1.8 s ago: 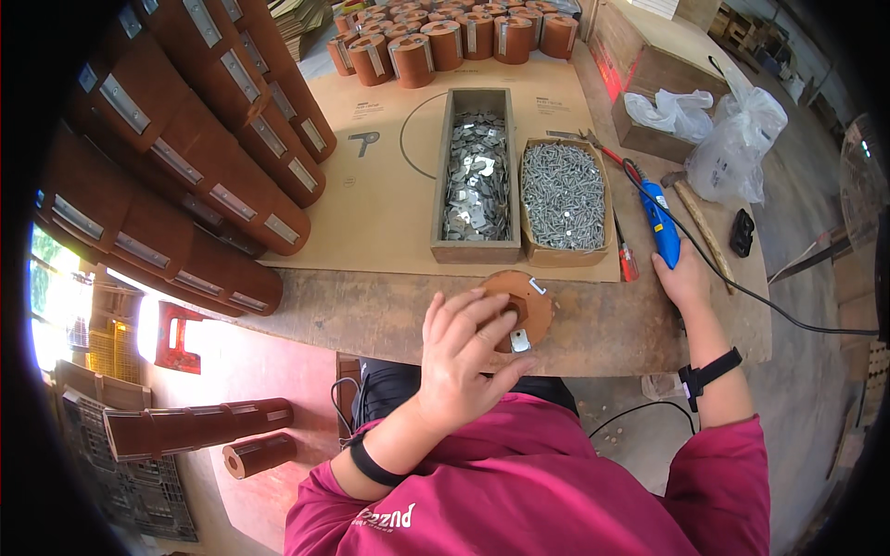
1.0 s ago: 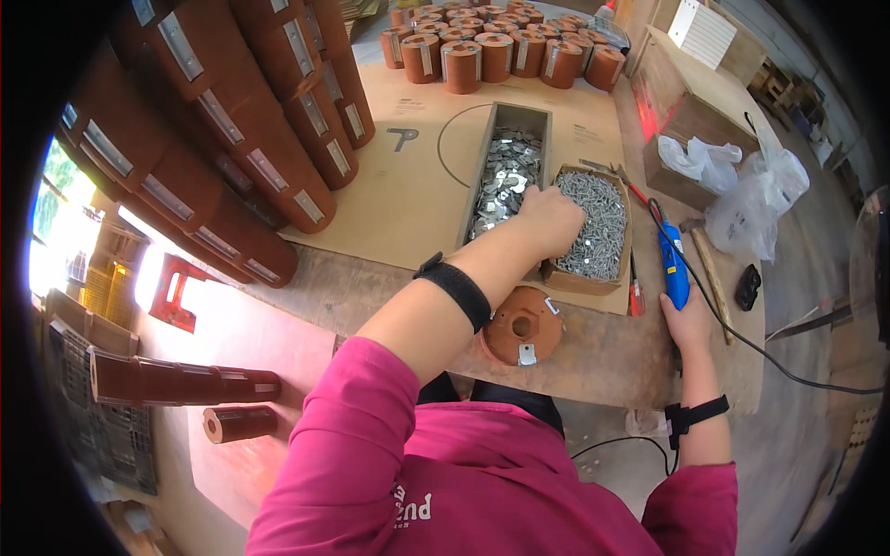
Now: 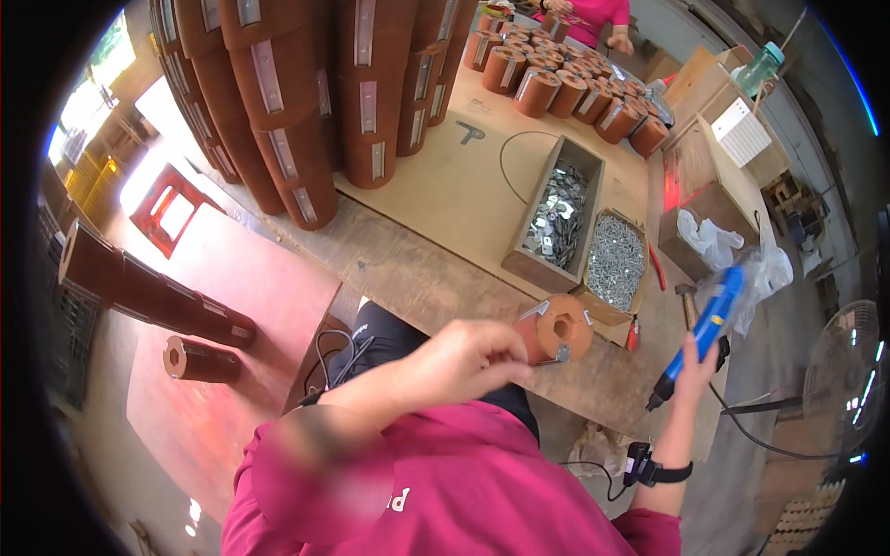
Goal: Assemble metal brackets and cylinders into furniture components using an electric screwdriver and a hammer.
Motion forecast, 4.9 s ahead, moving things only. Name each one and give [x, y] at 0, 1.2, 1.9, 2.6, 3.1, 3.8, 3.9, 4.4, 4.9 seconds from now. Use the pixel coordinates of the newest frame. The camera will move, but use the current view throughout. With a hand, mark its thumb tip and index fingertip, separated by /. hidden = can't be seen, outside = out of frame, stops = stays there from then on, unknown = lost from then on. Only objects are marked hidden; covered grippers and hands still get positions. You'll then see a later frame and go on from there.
brown cylinder with metal strips: [555, 331] [555, 331] [562, 322] [555, 320] [552, 322] [552, 322] [551, 322] [552, 322] [517, 321]
blue electric screwdriver: [702, 334] [720, 417] [746, 372] [738, 309] [727, 268] [716, 258] [716, 261] [722, 295] [671, 370]
small metal bracket plate: [562, 353] [562, 353] [560, 352] [558, 352] [553, 352] [552, 353] [551, 353] [552, 351] [548, 335]
small silver screw: hidden [547, 416] [585, 363] hidden hidden hidden hidden hidden hidden
left hand: [525, 376]/[520, 363] [542, 425]/[542, 414] [551, 377]/[575, 360] [542, 358]/[567, 337] [553, 370]/[559, 323] [555, 362]/[553, 331] [555, 363]/[553, 332] [556, 363]/[555, 329] [506, 360]/[521, 321]
right hand: [690, 338]/[700, 333] [729, 436]/[753, 349] [714, 367]/[758, 290] [649, 304]/[702, 257] [632, 286]/[672, 237] [617, 283]/[660, 234] [617, 285]/[658, 235] [674, 297]/[700, 239] [672, 356]/[675, 346]

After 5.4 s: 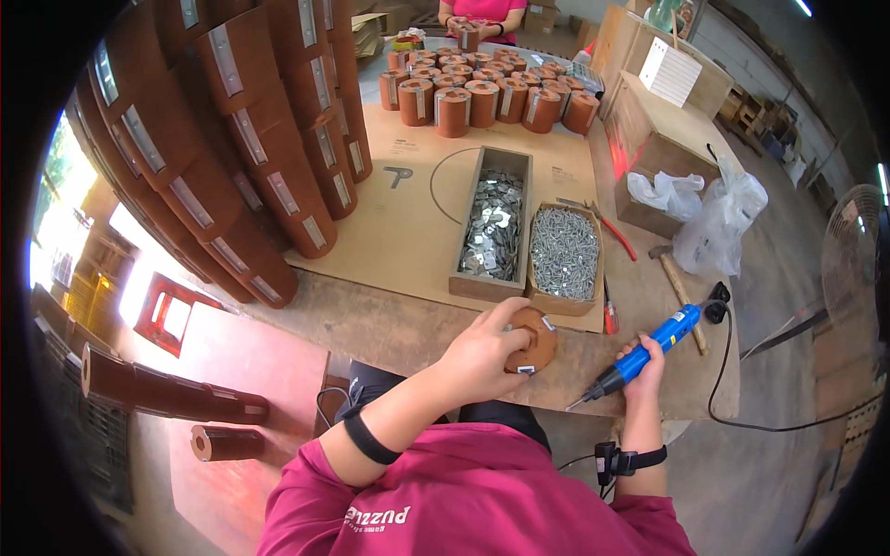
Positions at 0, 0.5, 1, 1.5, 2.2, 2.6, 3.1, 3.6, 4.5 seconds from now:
small metal bracket plate: [510, 331] [501, 315] [501, 315] [501, 315] [506, 313] [510, 328] [502, 323] [504, 325] [519, 329]
small metal bracket plate: hidden hidden hidden [502, 234] [509, 359] [524, 370] [528, 372] stops
left hand: [521, 372]/[526, 342] [495, 262]/[490, 245] [485, 266]/[488, 257] [501, 249]/[508, 242] [498, 377]/[513, 359] [525, 385]/[530, 351] [520, 385]/[527, 358] [520, 386]/[522, 359] [547, 279]/[548, 266]

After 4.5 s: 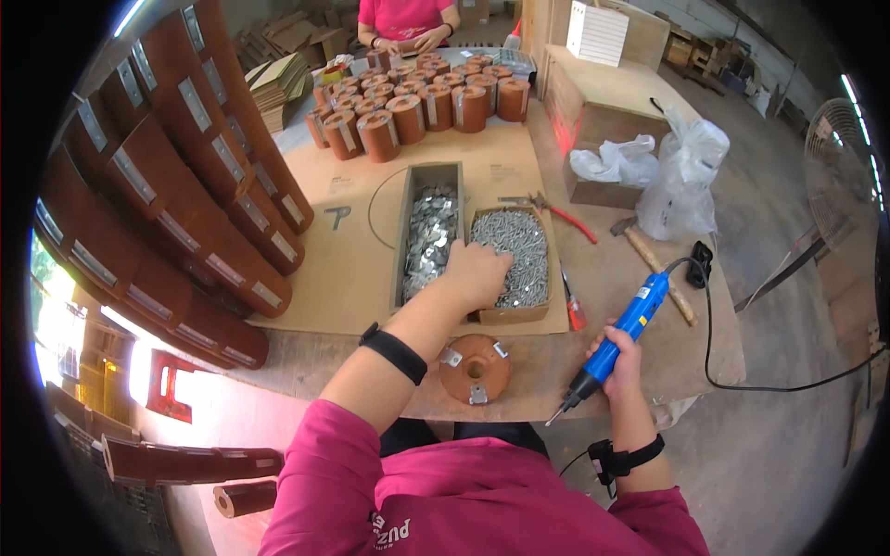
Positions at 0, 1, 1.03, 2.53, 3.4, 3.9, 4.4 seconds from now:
blue electric screwdriver: [617, 342] [635, 332] [643, 326] [596, 277] [563, 252] [549, 240] [551, 244]
left hand: [501, 286]/[500, 272] [508, 304]/[498, 294] [507, 319]/[494, 307] [469, 398]/[487, 375] [504, 399]/[490, 361] [503, 393]/[488, 365] [502, 393]/[486, 368]
right hand: [609, 329]/[611, 321] [628, 317]/[627, 307] [636, 312]/[635, 300] [474, 338]/[518, 242] [461, 332]/[489, 256] [458, 320]/[484, 248] [460, 320]/[486, 248]

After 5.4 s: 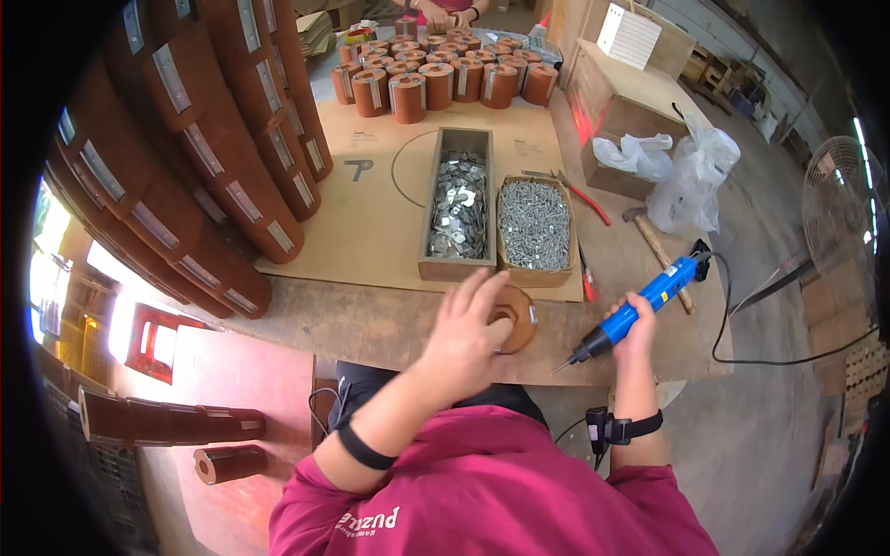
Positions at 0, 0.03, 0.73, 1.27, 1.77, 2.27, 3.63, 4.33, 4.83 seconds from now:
brown cylinder with metal strips: [505, 318] [501, 318] [526, 319] [519, 309] stops
small metal bracket plate: [494, 293] [494, 293] [546, 305] [544, 296] stops
left hand: [507, 362]/[505, 330] [494, 360]/[495, 326] [531, 355]/[522, 323] [493, 247]/[482, 226] [466, 239]/[462, 231] [519, 334]/[521, 329] [515, 357]/[521, 326] [535, 244]/[534, 222] [528, 251]/[524, 242]

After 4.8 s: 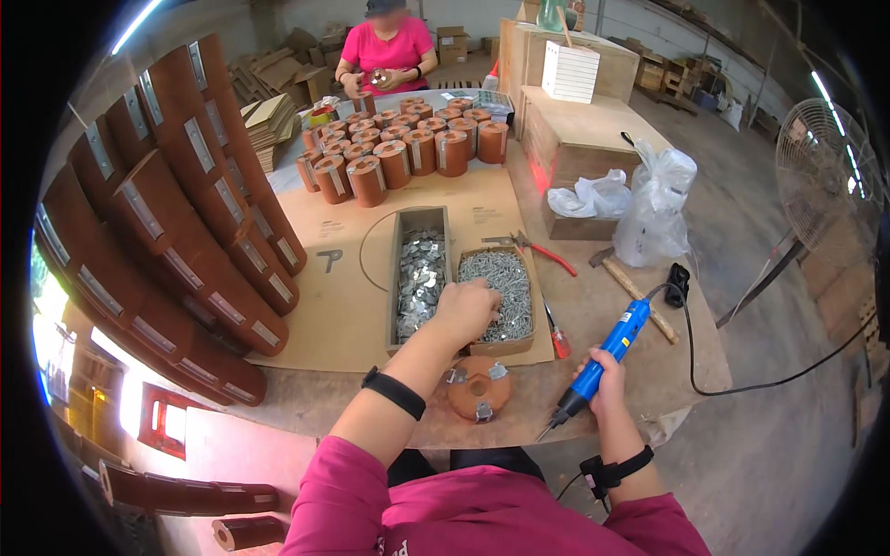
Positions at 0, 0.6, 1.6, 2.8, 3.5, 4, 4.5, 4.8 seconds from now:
blue electric screwdriver: [601, 363] [602, 360] [626, 418] [619, 420] [580, 325] [555, 308] [525, 293] [520, 288]
small silver screw: hidden hidden [467, 421] [487, 433] [477, 417] hidden hidden hidden
left hand: [494, 320]/[488, 311] [489, 301]/[480, 305] [460, 429]/[462, 414] [475, 433]/[485, 434] [473, 418]/[492, 396] [479, 417]/[489, 393] [502, 415]/[486, 386] [501, 411]/[485, 391]
right hand: [593, 352]/[594, 349] [596, 345]/[595, 345] [666, 402]/[674, 297] [632, 425]/[652, 289] [500, 352]/[539, 273] [477, 357]/[506, 284] [462, 351]/[485, 287] [458, 350]/[478, 289]

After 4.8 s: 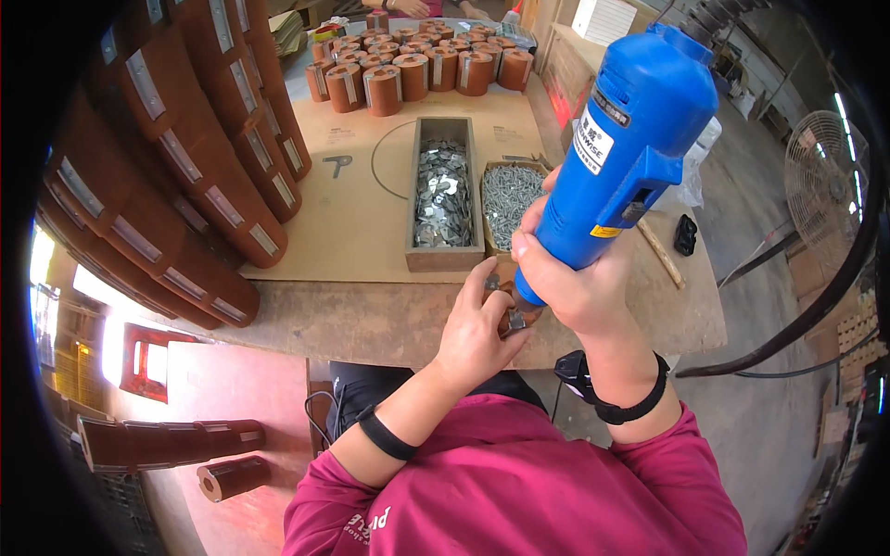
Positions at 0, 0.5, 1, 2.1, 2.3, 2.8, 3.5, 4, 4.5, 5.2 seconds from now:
blue electric screwdriver: [612, 170] [615, 174] [667, 206] [624, 257] stops
red-handled manual screwdriver: [578, 259] [578, 259] [578, 259] [586, 272] [626, 250] [571, 288] [547, 293] [539, 285] [545, 274] [545, 272]
right hand: [523, 238]/[550, 175] [530, 238]/[555, 173] [641, 207]/[650, 191] [580, 287]/[582, 262] [610, 259]/[619, 241] [626, 232]/[592, 269] [567, 243]/[551, 265] [531, 252]/[537, 299] [604, 223]/[583, 241] [571, 253]/[557, 249]

